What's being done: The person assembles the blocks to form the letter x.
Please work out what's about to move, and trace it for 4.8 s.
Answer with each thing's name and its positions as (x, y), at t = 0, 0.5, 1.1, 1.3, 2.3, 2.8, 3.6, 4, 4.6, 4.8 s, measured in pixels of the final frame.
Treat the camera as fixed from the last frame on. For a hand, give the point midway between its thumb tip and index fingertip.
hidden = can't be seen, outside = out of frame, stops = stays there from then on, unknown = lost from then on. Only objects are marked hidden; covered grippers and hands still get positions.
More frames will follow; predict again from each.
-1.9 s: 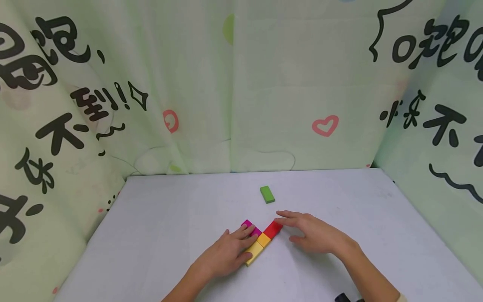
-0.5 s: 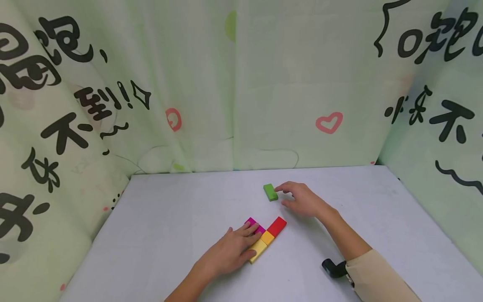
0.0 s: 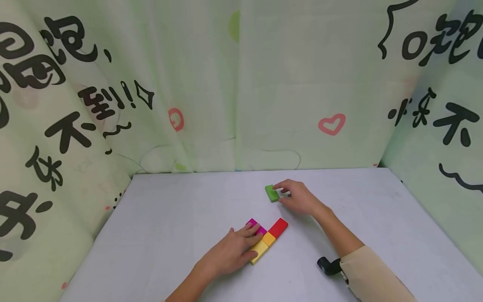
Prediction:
right hand: (282, 193) (278, 193) (276, 194) (276, 194) (273, 192) (272, 192) (273, 193) (274, 194) stops

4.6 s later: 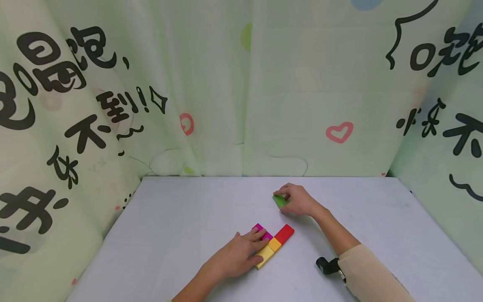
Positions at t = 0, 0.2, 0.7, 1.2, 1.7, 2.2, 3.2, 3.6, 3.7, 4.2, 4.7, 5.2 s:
green rectangular block: (280, 201) (281, 202) (283, 203) (287, 205) (289, 210) (291, 218) (292, 230) (294, 236) (294, 238) (293, 246) (292, 254) (290, 258)
right hand: (283, 202) (283, 202) (285, 203) (289, 204) (291, 209) (292, 216) (293, 230) (294, 235) (294, 237) (294, 245) (293, 253) (291, 259)

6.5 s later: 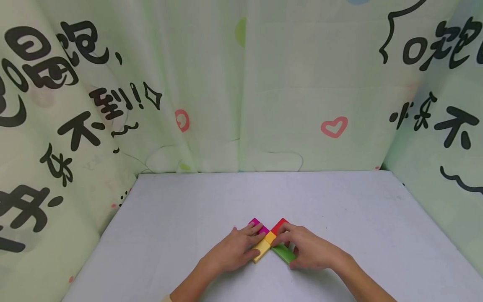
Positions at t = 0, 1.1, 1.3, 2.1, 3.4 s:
right hand: (284, 253) (288, 241) stops

